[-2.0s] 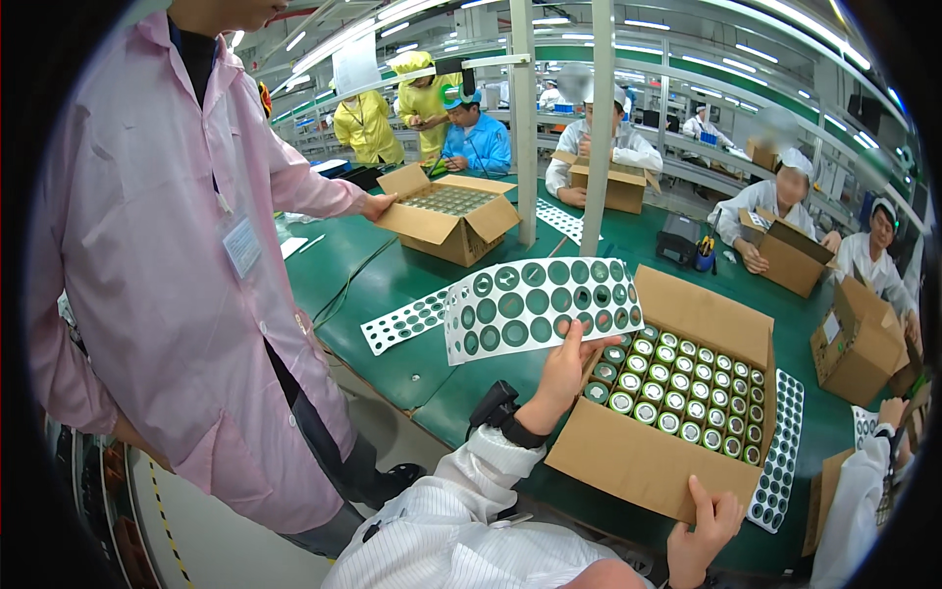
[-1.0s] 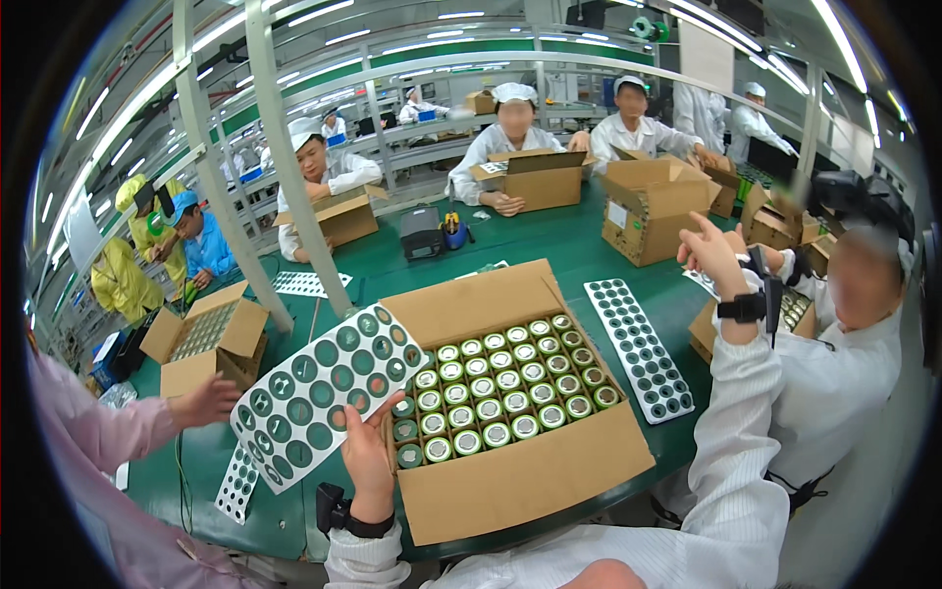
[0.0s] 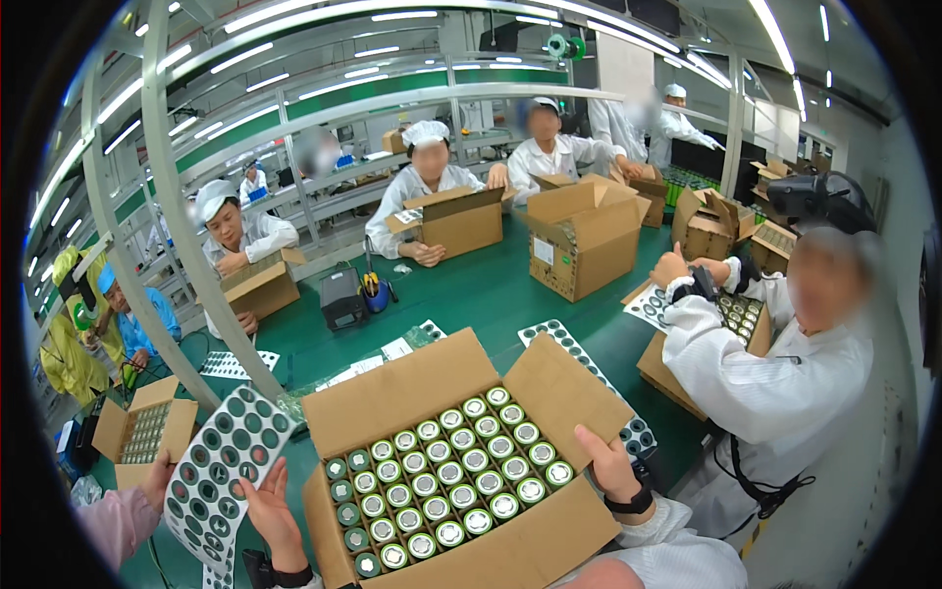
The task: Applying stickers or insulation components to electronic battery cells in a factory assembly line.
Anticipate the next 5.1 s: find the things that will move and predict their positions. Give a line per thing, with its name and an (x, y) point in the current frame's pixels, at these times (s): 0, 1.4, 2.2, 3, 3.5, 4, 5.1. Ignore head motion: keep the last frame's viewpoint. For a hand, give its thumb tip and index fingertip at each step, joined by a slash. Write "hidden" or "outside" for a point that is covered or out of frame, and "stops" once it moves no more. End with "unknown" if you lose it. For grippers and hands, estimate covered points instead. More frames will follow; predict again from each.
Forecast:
sheet of green ring stickers: (224, 468) (242, 461) (222, 425) (224, 423) (226, 422) (225, 407) (233, 391)
left hand: (239, 480)/(251, 463) (249, 471)/(264, 457) (218, 445)/(233, 425) (215, 442)/(238, 423) (220, 439)/(236, 427) (217, 431)/(231, 416) (227, 413)/(261, 420)
right hand: (570, 439)/(564, 413) (590, 431)/(573, 419) (565, 581)/(537, 550) (564, 576)/(544, 546) (554, 577)/(548, 525) (557, 580)/(539, 536) (555, 487)/(562, 482)

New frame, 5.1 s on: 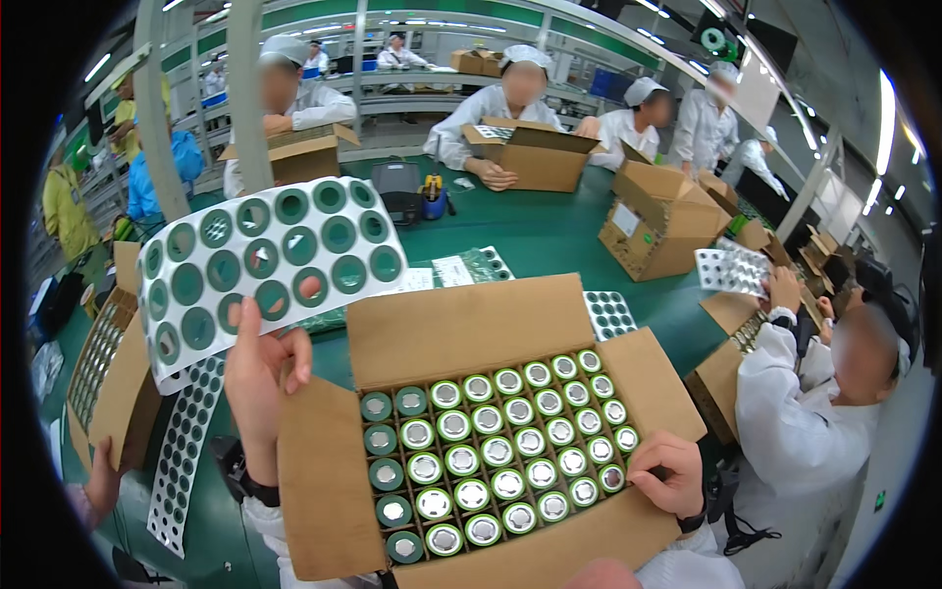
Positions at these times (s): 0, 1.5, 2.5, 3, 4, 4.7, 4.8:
left hand: (248, 293)/(298, 314) (280, 288)/(320, 312) (279, 288)/(323, 310) (267, 291)/(312, 325) (254, 293)/(303, 316) (253, 294)/(305, 314) (266, 292)/(314, 316)

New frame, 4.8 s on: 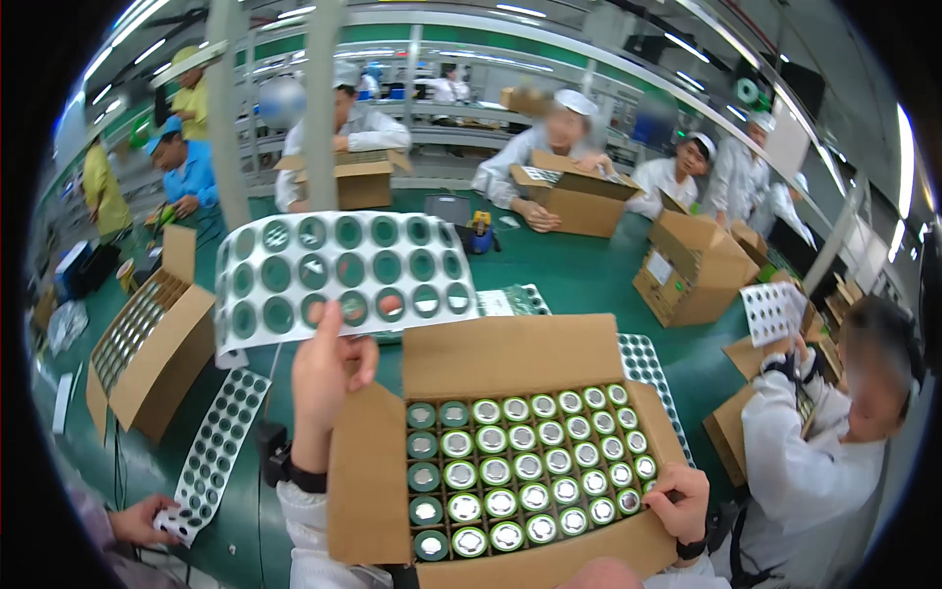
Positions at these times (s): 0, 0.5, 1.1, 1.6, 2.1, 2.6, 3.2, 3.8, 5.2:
sheet of green ring stickers: (344, 274) (323, 278) (332, 274) (326, 276) (329, 275) (337, 276) (335, 274) (342, 278) (347, 271)
right hand: (642, 495)/(651, 497) (654, 490)/(657, 492) (619, 244)/(613, 214) (570, 239)/(569, 214) (568, 242)/(570, 212) (572, 245)/(574, 216) (595, 321)/(585, 300) (613, 298)/(609, 280) (651, 520)/(632, 521)

